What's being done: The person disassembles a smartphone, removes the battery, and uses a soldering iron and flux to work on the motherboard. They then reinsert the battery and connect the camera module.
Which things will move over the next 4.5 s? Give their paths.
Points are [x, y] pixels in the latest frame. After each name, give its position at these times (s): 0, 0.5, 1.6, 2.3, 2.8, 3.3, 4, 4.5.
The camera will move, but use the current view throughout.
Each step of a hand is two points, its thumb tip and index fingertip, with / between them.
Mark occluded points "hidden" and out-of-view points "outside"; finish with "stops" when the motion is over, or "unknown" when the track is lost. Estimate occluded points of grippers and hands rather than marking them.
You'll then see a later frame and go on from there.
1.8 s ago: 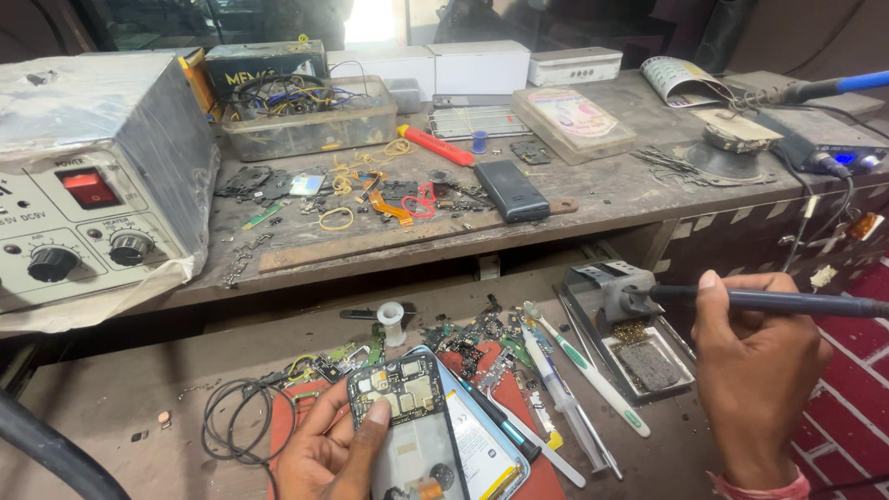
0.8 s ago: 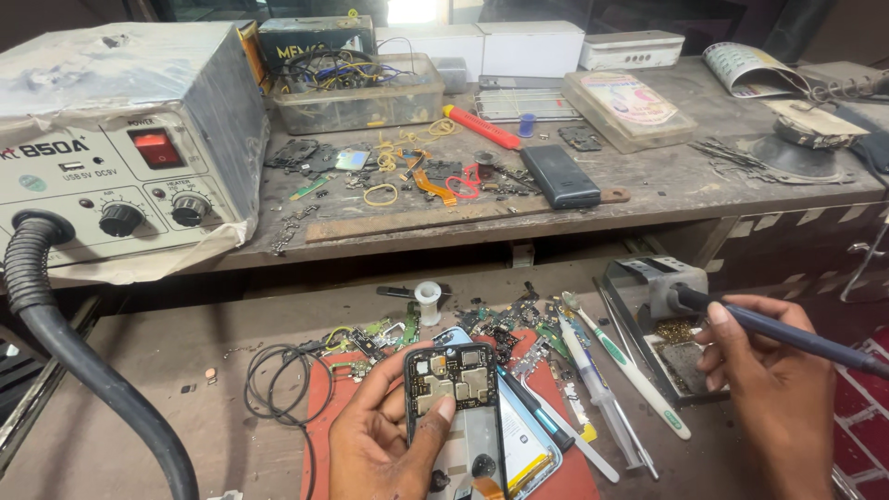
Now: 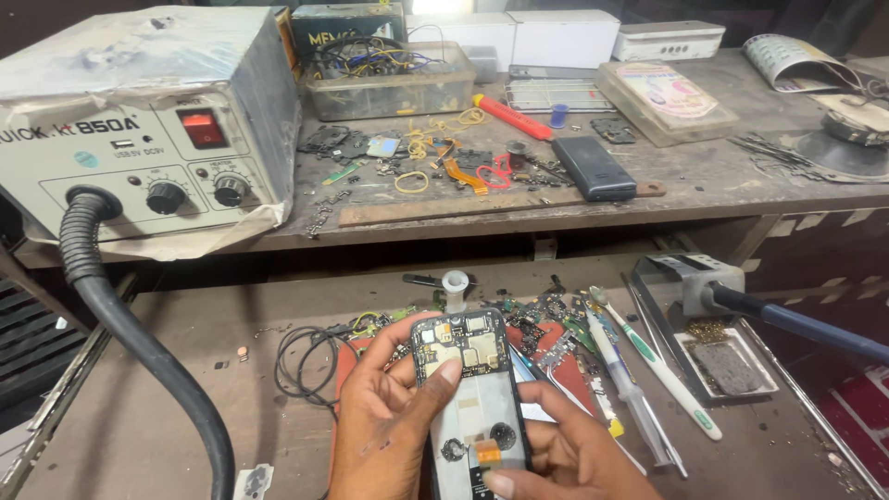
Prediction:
opened black smartphone: [472, 411] [477, 410] [486, 409] [399, 416] [390, 424] [389, 428] [390, 423] [400, 423]
left hand: [457, 370]/[442, 315] [467, 386]/[446, 315] [481, 399]/[452, 318] [387, 385]/[365, 325] [381, 392]/[356, 328] [377, 388]/[355, 334] [381, 390]/[353, 329] [388, 384]/[363, 330]
right hand: [494, 474]/[493, 391] [479, 439]/[478, 371] [488, 432]/[480, 376] [553, 398]/[546, 361] [549, 435]/[503, 356] [567, 468]/[498, 372] [563, 456]/[507, 362] [541, 412]/[528, 373]

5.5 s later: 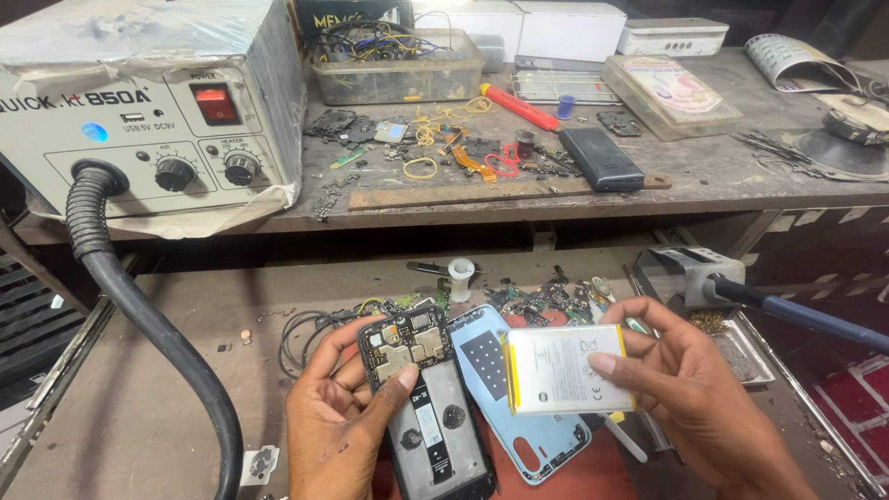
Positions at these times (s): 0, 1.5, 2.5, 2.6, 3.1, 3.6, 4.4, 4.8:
silver phone battery with yellow edges: [569, 369] [532, 399] [514, 397] [515, 397] [508, 410] [513, 423] [563, 423] [566, 430]
right hand: [604, 361]/[600, 325] [552, 401]/[522, 353] [530, 412]/[530, 365] [531, 413]/[535, 369] [532, 423]/[556, 390] [540, 419]/[534, 358] [567, 366]/[478, 385] [587, 350]/[477, 381]

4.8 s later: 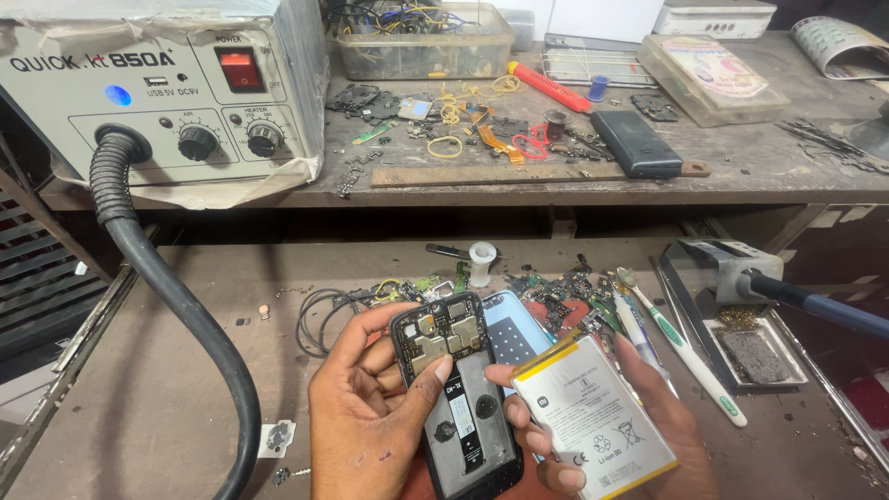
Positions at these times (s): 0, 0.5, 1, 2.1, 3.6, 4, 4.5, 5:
silver phone battery with yellow edges: [593, 418] [590, 422] [532, 413] [496, 418] [537, 418] [549, 416] [475, 431] [481, 439]
left hand: [448, 367]/[418, 301] [445, 366]/[419, 304] [440, 367]/[417, 303] [437, 393]/[453, 374] [459, 395]/[449, 354] [459, 391]/[439, 334] [455, 396]/[427, 315] [464, 394]/[438, 317]
right hand: [620, 338]/[501, 364] [604, 346]/[507, 367] [510, 411]/[545, 343] [458, 430]/[525, 362] [543, 390]/[574, 356] [567, 396]/[592, 364] [467, 447]/[482, 433] [467, 442]/[488, 412]

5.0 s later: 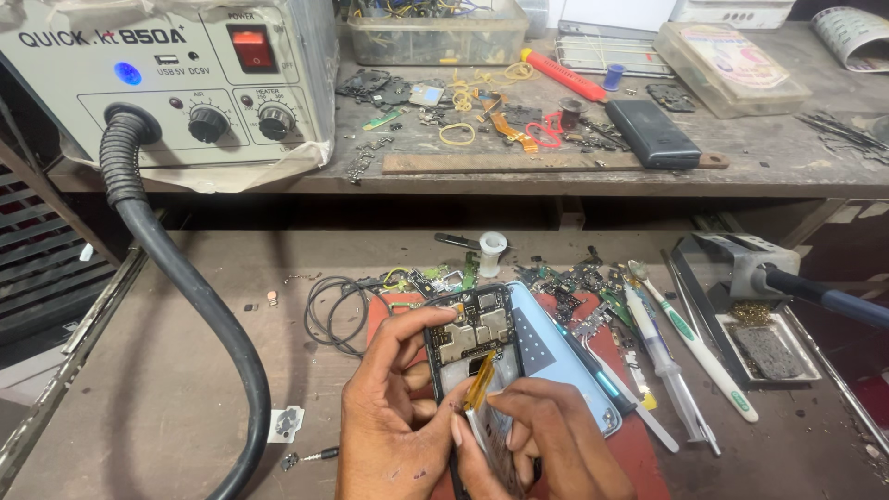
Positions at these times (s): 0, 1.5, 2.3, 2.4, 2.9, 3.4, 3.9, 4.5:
opened black smartphone: [478, 375] [480, 390] [465, 380] stops
silver phone battery with yellow edges: [490, 431] [621, 345] [621, 342] [604, 351] [526, 400] [514, 412] stops
left hand: [475, 385]/[449, 307] [474, 382]/[484, 346] [451, 376]/[395, 262] [454, 372]/[410, 266] [458, 364]/[429, 284] [460, 360]/[429, 285] stops
right hand: [476, 434]/[498, 404] [662, 350]/[673, 328] [662, 345]/[675, 322] [643, 351]/[654, 328] [555, 391]/[569, 362] [538, 402]/[554, 366] [531, 402]/[539, 358] [534, 400]/[542, 365]

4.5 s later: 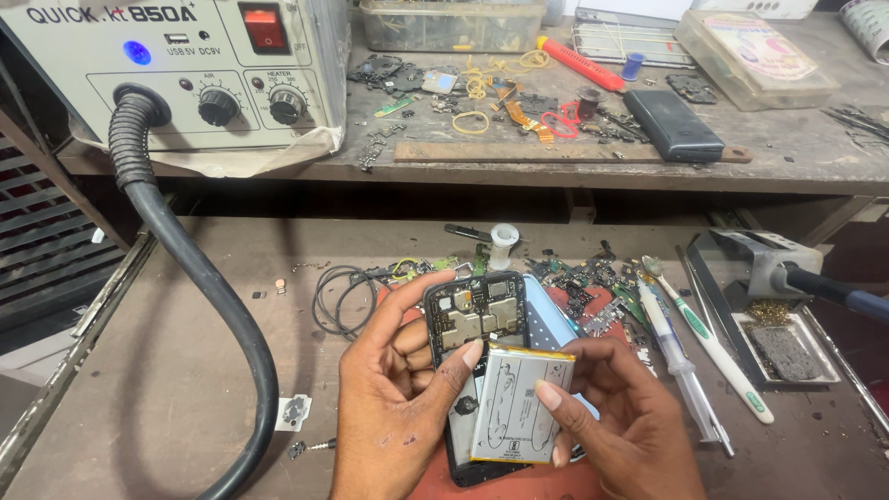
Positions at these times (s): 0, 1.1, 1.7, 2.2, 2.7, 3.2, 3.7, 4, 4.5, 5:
opened black smartphone: [481, 375] [480, 375] [479, 374] [479, 342] stops
silver phone battery with yellow edges: [521, 406] [548, 395] [540, 393] [532, 359] [544, 365] [488, 357] stops
left hand: [479, 351]/[451, 274] [475, 347]/[453, 271] [473, 343]/[452, 270] [472, 308]/[458, 248] [469, 301]/[450, 247] [469, 306]/[453, 249] [467, 304]/[451, 244] [465, 307]/[458, 256] [467, 305]/[465, 266] [465, 298]/[475, 265]
right hand: [548, 394]/[556, 359] [573, 373]/[577, 349] [567, 378]/[573, 346] [560, 347]/[554, 313] [555, 341]/[579, 327] [457, 353]/[497, 343] [480, 386]/[535, 331] [484, 390]/[521, 329] [511, 352]/[520, 334] [512, 351]/[525, 333]

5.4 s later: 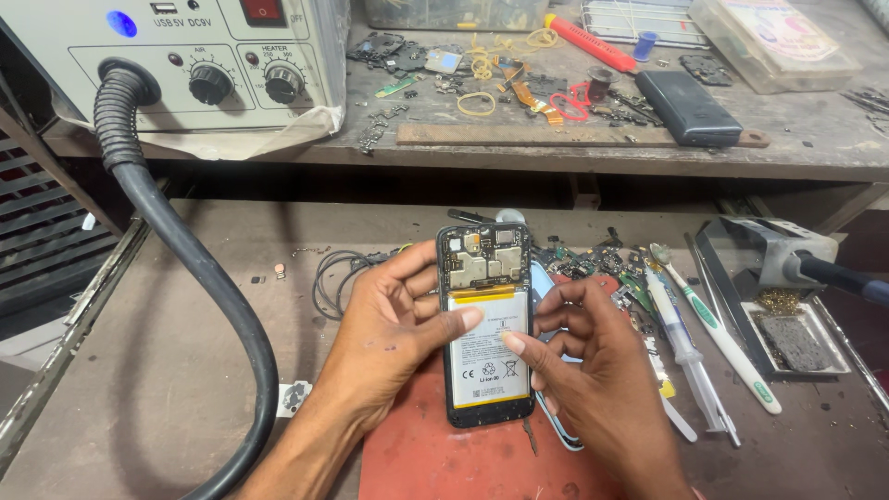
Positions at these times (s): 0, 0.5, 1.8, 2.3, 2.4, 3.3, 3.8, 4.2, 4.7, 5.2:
opened black smartphone: [486, 324] [485, 321] [491, 321] [491, 323] [492, 322] [499, 325] [499, 328] [501, 329] [504, 331] [516, 329]
silver phone battery with yellow edges: [489, 346] [488, 342] [492, 347] [494, 349] [494, 347] [498, 351] [500, 352] [502, 354] [503, 357] [514, 355]
left hand: [480, 316]/[479, 248] [477, 309]/[471, 244] [487, 311]/[485, 264] [488, 312]/[487, 261] [490, 312]/[489, 260] [494, 317]/[493, 259] [496, 318]/[496, 259] [499, 322]/[498, 261] [500, 325]/[501, 268] [510, 325]/[518, 258]
right hand: [510, 342]/[540, 312] [505, 380]/[518, 341] [545, 323]/[545, 300] [531, 321]/[533, 294] [526, 324]/[528, 297] [528, 312]/[532, 279] [534, 302]/[539, 289] [535, 301]/[539, 281] [541, 302]/[568, 258] [551, 296]/[561, 251]

